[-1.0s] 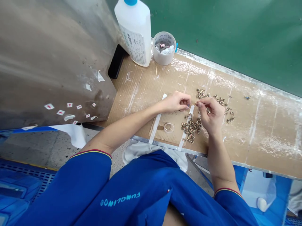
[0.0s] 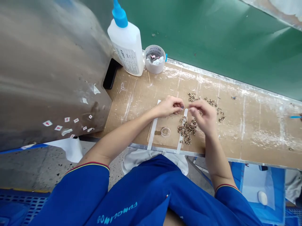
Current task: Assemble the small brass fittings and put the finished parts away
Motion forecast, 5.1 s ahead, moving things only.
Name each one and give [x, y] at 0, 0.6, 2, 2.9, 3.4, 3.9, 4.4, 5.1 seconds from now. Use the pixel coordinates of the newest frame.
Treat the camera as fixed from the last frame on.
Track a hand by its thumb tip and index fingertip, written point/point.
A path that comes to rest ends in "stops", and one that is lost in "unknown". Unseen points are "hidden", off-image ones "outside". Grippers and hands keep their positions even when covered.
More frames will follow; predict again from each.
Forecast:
small blue-grey part: [183, 109] [183, 108] [180, 98] [179, 100] [179, 104] [181, 100] [182, 98] [180, 101]
small brass fitting: hidden [188, 96] [182, 98] [182, 99] [180, 103] [183, 98] [183, 98] [181, 100]
left hand: [181, 110]/[183, 110] [183, 110]/[181, 108] [179, 100]/[178, 102] [178, 102]/[176, 105] [178, 105]/[175, 107] [183, 102]/[179, 102] [181, 100]/[178, 104] [178, 102]/[175, 106]
right hand: [187, 109]/[184, 107] [188, 96]/[188, 97] [181, 98]/[181, 98] [179, 101]/[183, 102] [177, 104]/[182, 106] [181, 98]/[183, 100] [181, 97]/[182, 100] [179, 100]/[182, 104]

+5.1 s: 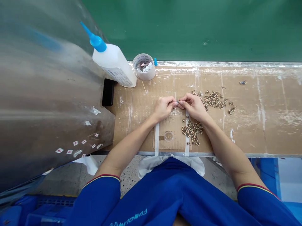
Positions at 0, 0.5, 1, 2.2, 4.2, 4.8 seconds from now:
small blue-grey part: [177, 102] [177, 102] [177, 102] [178, 103] [248, 89] [247, 89]
small brass fitting: [179, 101] [178, 100] [179, 101] [179, 102] [249, 88] [248, 88]
right hand: [175, 102]/[181, 104] [175, 101]/[180, 104] [176, 102]/[180, 105] [175, 103]/[180, 105] [250, 83]/[250, 90] [246, 87]/[249, 90]

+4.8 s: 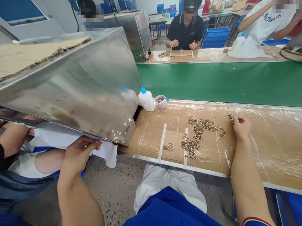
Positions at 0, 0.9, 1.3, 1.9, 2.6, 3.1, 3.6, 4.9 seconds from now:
thin wooden toothpick: hidden hidden hidden [170, 142] [169, 143] [174, 137] [183, 123] [182, 124]
left hand: [103, 139]/[97, 147] [181, 125]/[179, 124] [179, 123]/[180, 123] [180, 123]/[181, 123] [180, 125]/[182, 126] [180, 126]/[182, 127] stops
right hand: [231, 117]/[233, 119] [235, 115]/[235, 116] [195, 118]/[195, 120] [169, 141]/[170, 143] [171, 142]/[169, 147] [174, 135]/[175, 138] [187, 119]/[187, 121] [184, 122]/[184, 124]

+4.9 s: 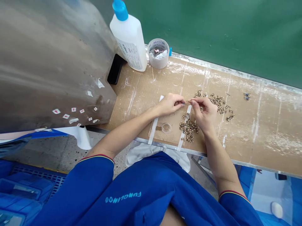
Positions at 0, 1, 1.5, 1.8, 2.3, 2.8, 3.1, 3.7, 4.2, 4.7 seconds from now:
thin wooden toothpick: [187, 102] [189, 101] [190, 102] [171, 126] [168, 126] [191, 101] [190, 102] [188, 102] [192, 101] [165, 127]
right hand: [192, 100]/[190, 103] [191, 102]/[189, 104] [196, 100]/[194, 102] [173, 125]/[171, 128] [169, 125]/[168, 128] [199, 99]/[197, 101] [195, 99]/[194, 101] [193, 100]/[191, 103] [198, 100]/[196, 101] [166, 127]/[163, 130]

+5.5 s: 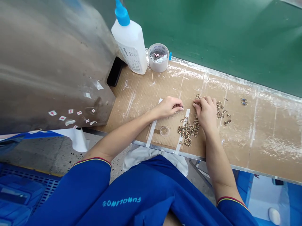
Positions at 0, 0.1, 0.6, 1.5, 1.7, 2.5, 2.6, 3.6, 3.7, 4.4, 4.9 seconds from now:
small brass fitting: hidden [195, 104] [197, 103] [186, 106] [186, 105] [185, 106] [184, 106] [184, 109] [183, 109] [184, 106] [184, 107]
right hand: [195, 104]/[192, 104] [194, 104]/[194, 105] [196, 104]/[197, 106] [185, 106]/[186, 105] [185, 105]/[186, 105] [184, 107]/[186, 108] [185, 107]/[186, 108] [180, 110]/[184, 112] [180, 111]/[183, 113] [181, 107]/[185, 108] [181, 108]/[184, 109]

